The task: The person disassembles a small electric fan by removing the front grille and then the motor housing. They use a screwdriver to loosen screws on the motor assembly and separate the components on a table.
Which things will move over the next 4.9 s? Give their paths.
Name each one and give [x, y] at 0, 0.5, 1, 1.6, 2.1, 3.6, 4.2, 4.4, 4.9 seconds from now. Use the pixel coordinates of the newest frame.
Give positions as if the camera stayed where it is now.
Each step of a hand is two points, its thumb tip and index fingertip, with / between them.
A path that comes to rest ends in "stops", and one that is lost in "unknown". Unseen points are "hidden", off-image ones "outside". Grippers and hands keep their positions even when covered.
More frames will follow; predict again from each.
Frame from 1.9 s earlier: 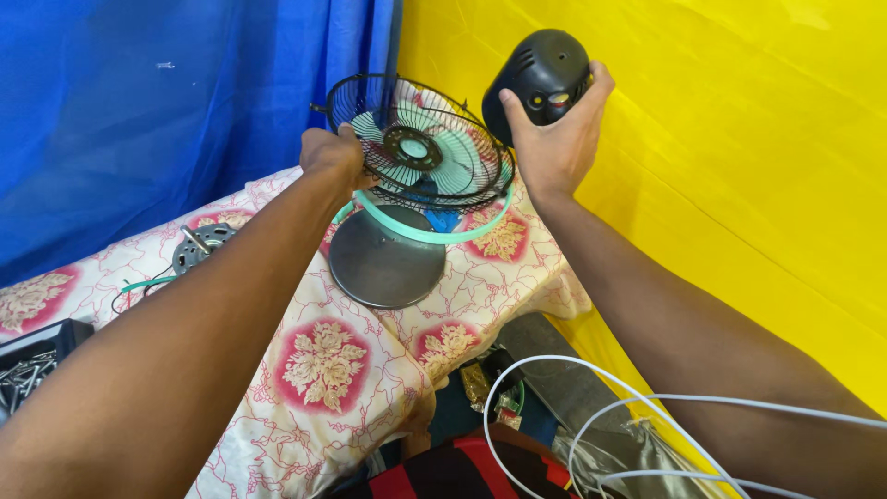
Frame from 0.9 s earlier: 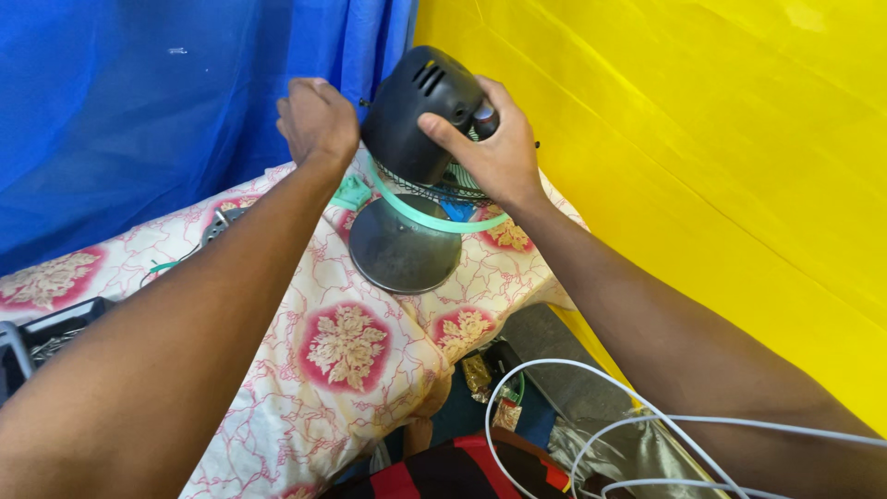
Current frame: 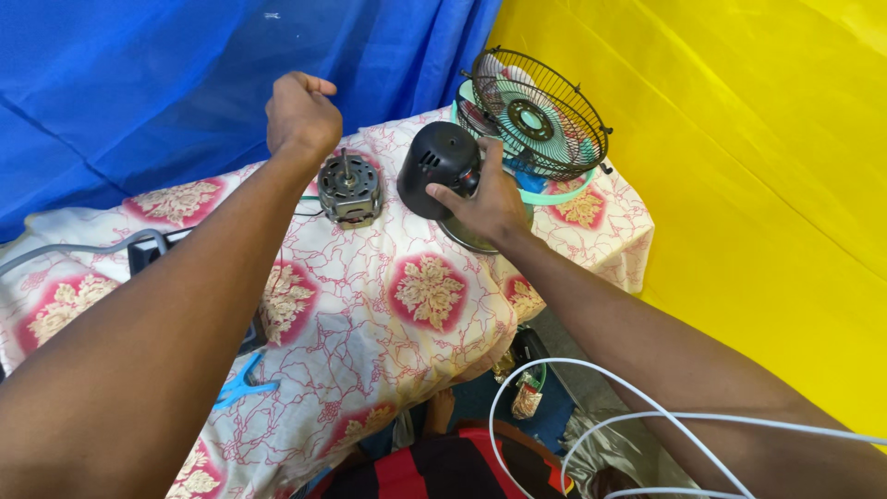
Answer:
black plastic motor housing: [437, 169] [422, 176] [407, 175] [420, 160] stops
metal fan motor with wires: [349, 190] [357, 191] [348, 184] [370, 204] [363, 218] [314, 180] stops
red and black screwdriver: [470, 180] [457, 185] [453, 160] [415, 202] [420, 216] [402, 197] [400, 207] [398, 204] [391, 207]
left hand: [313, 99]/[328, 94] [377, 171]/[331, 138] [377, 203]/[319, 161] [325, 143]/[309, 163] [395, 202]/[367, 201] [301, 157]/[278, 148] [331, 211]/[299, 139] [292, 203]/[278, 141] [295, 197]/[285, 143]
right hand: [429, 191]/[481, 140] [413, 211]/[467, 150] [421, 153]/[440, 156] [446, 119]/[439, 181] [430, 154]/[434, 201] [407, 209]/[413, 204] [404, 219]/[407, 215] [405, 217]/[406, 211] [397, 217]/[397, 212]

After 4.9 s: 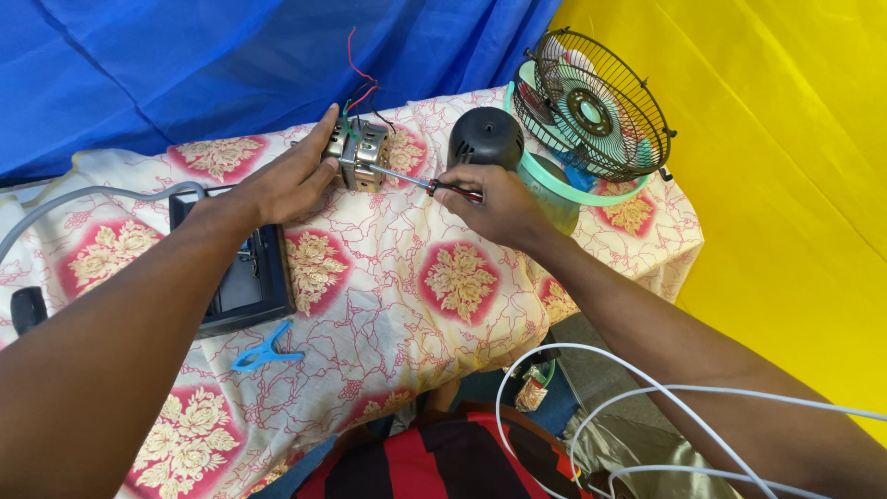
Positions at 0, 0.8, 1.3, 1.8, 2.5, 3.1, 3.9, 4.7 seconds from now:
right hand: [440, 197]/[439, 192] [444, 198]/[439, 194] [440, 201]/[436, 199] [443, 198]/[438, 199] [447, 187]/[446, 209] [436, 191]/[447, 209] [431, 199]/[443, 189] [432, 214]/[460, 190]

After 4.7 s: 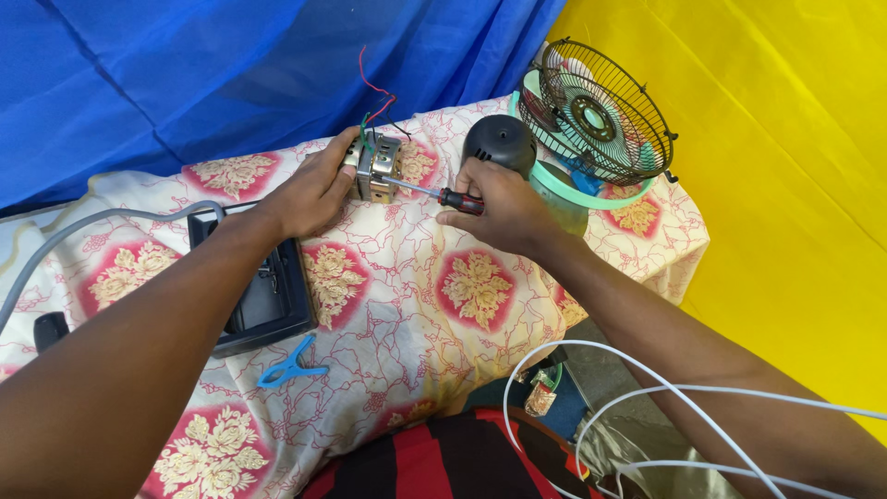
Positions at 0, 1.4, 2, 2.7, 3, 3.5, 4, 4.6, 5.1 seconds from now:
right hand: [443, 222]/[469, 197] [438, 209]/[449, 203] [443, 207]/[454, 210] [439, 210]/[448, 205] [443, 213]/[460, 192] [444, 207]/[452, 198] [442, 204]/[454, 202] [439, 199]/[451, 201] [439, 203]/[457, 195]

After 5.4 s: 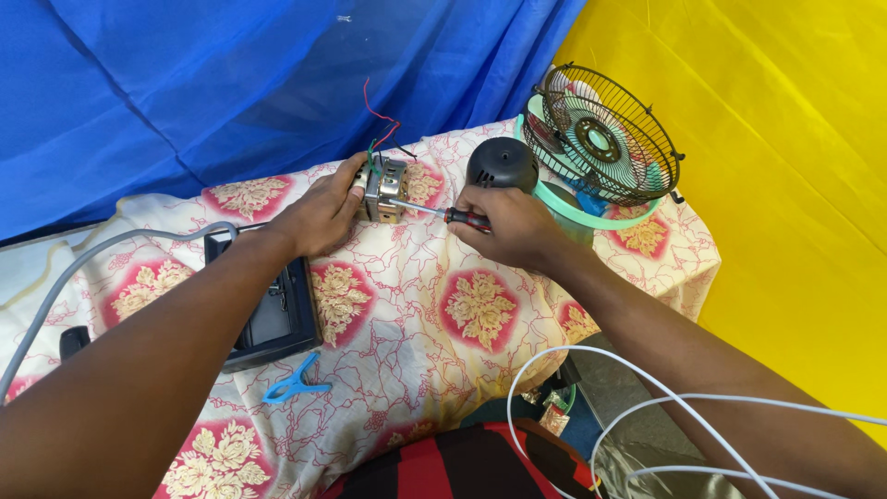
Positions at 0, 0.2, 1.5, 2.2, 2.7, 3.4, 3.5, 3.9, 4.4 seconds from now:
left hand: [360, 190]/[363, 154] [361, 191]/[364, 158] [359, 202]/[353, 155] [357, 201]/[351, 156] [359, 203]/[354, 157] [367, 204]/[361, 179] [362, 209]/[357, 197] stops

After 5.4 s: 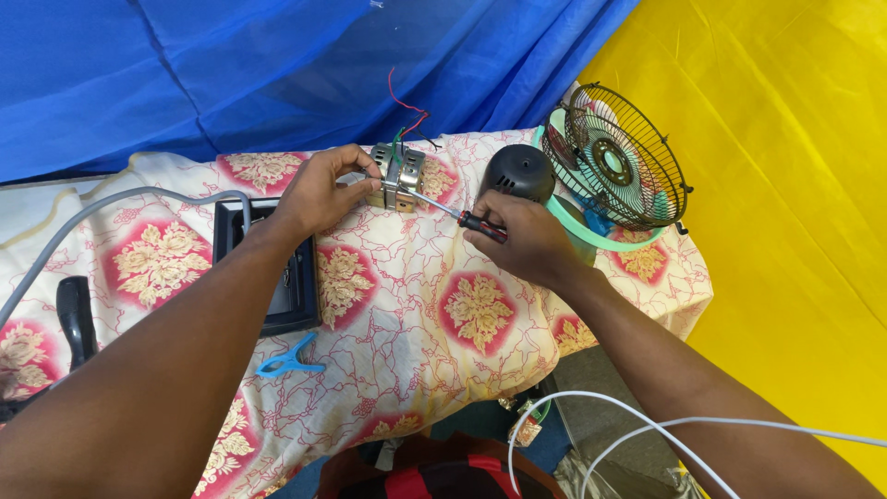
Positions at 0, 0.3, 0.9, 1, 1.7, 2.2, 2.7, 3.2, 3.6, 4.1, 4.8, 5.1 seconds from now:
right hand: [471, 241]/[483, 225] [463, 236]/[482, 217] [466, 235]/[482, 220] [464, 229]/[483, 221] [472, 217]/[478, 213] [474, 221]/[481, 219] [468, 222]/[481, 223] [474, 228]/[480, 214] [471, 226]/[482, 214] [477, 229]/[493, 203] [474, 231]/[490, 213] [481, 236]/[490, 217]

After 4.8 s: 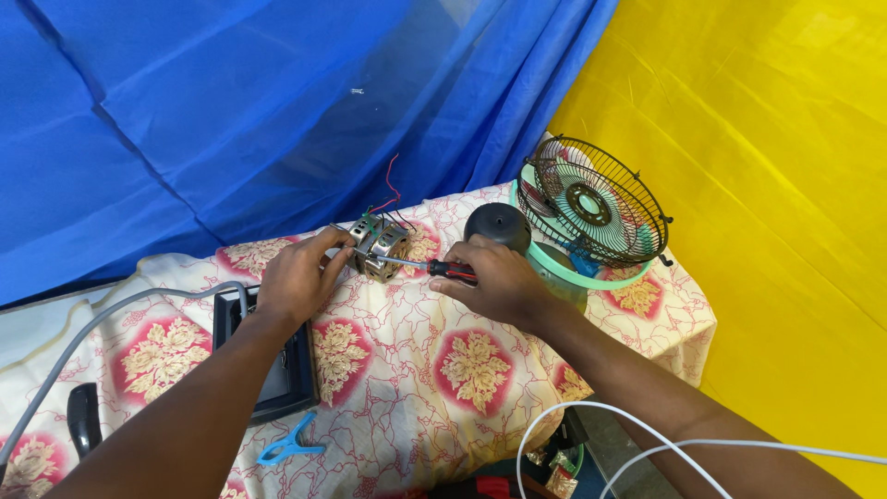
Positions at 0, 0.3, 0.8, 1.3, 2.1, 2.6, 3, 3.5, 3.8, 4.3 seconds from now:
red and black screwdriver: [431, 266] [434, 271] [433, 265] [435, 268] [429, 268] [436, 265] [432, 273] [421, 272] [418, 274] [416, 283]
right hand: [440, 287]/[454, 267] [447, 291]/[455, 271] [441, 276]/[454, 271] [437, 270]/[443, 269] [434, 280]/[448, 272] [442, 281]/[456, 274] [438, 285]/[452, 284] [425, 283]/[433, 281] [424, 283]/[431, 284] [426, 279]/[423, 304]

